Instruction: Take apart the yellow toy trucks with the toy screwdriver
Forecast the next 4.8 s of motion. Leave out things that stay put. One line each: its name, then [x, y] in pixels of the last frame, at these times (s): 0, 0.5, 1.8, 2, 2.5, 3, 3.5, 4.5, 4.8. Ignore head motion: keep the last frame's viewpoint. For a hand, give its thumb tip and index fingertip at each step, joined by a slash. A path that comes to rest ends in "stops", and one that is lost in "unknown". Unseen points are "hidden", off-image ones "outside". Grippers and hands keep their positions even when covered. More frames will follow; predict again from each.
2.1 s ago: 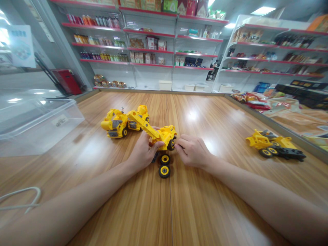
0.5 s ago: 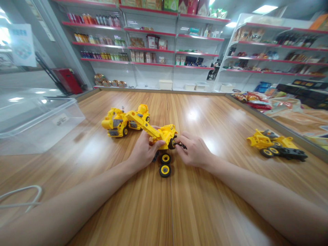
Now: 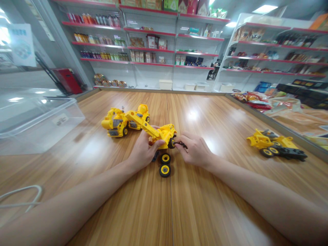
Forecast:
black toy screwdriver: [181, 144] hidden [181, 143] [181, 143] [182, 143] [182, 143] [181, 144] [172, 160] [173, 160]
right hand: [178, 145]/[178, 145] [178, 145]/[179, 147] [177, 145]/[176, 142] [177, 144]/[176, 142] [175, 144]/[176, 143] [175, 145]/[175, 143] [177, 148]/[177, 144] [173, 161]/[164, 155] [172, 162]/[168, 158]

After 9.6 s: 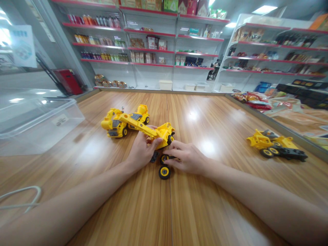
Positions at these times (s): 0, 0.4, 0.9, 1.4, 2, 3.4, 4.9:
black toy screwdriver: [173, 158] [172, 158] [173, 159] [173, 160] [171, 160] [180, 149] [180, 148]
black and yellow toy wheel: [171, 140] [170, 140] [171, 140] [171, 141] [171, 140] [174, 147] [172, 151]
right hand: [167, 162]/[165, 155] [167, 163]/[167, 159] [171, 161]/[162, 154] [171, 161]/[166, 158] [167, 163]/[166, 162] [174, 151]/[173, 142] [173, 148]/[174, 150]

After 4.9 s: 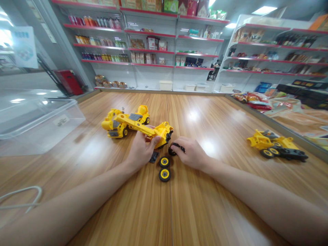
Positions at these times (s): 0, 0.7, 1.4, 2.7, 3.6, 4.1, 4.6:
yellow toy crane truck: [159, 135] [161, 134] [168, 133] stops
black toy screwdriver: [180, 148] [180, 147] [190, 140] [187, 141] stops
left hand: [159, 137]/[155, 129] [158, 138]/[155, 132] [163, 152]/[163, 132] [161, 141]/[159, 127] [162, 145]/[159, 129] stops
right hand: [173, 148]/[174, 150] [174, 149]/[172, 138] [182, 139]/[181, 134] [179, 138]/[177, 145] stops

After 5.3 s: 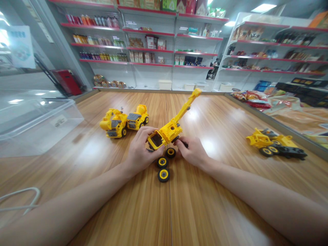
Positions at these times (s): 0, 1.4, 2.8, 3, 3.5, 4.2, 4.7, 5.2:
yellow toy crane truck: [168, 133] [165, 134] [166, 133] [165, 133] [165, 133] [165, 131] [162, 130] [161, 129]
black and yellow toy wheel: [175, 139] [174, 140] [174, 140] [173, 139] [173, 138] [173, 137] [170, 135] [170, 134]
left hand: [162, 145]/[159, 133] [160, 144]/[156, 132] [160, 144]/[156, 132] [160, 143]/[155, 132] [160, 143]/[155, 131] [159, 143]/[154, 131] [157, 141]/[151, 130] [156, 138]/[149, 128]
right hand: [178, 141]/[175, 146] [177, 143]/[179, 145] [178, 143]/[181, 148] [178, 144]/[179, 144] [177, 143]/[179, 146] [175, 140]/[178, 145] [176, 141]/[178, 145] [178, 153]/[180, 154]

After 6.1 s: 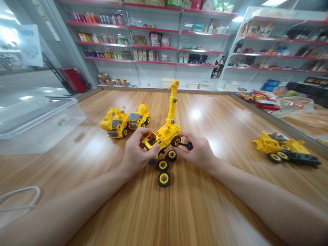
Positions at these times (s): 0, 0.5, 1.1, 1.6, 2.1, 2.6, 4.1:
yellow toy crane truck: [167, 135] [159, 130] [159, 131] [160, 132] [163, 134] [167, 136] [160, 134]
black toy screwdriver: [186, 146] [186, 144] [184, 151] [186, 162] [183, 158] [186, 145] [177, 144]
black and yellow toy wheel: [176, 141] [178, 142] [177, 150] [179, 170] [174, 172] stops
left hand: [158, 145]/[153, 133] [152, 133]/[148, 129] [153, 133]/[148, 129] [153, 134]/[148, 130] [151, 132]/[151, 129] [152, 132]/[159, 129] [149, 128]/[155, 132]
right hand: [175, 148]/[180, 137] [179, 147]/[180, 140] [180, 156]/[177, 149] [180, 182]/[184, 166] [173, 169]/[180, 161] [176, 146]/[181, 147] [175, 150]/[171, 138]

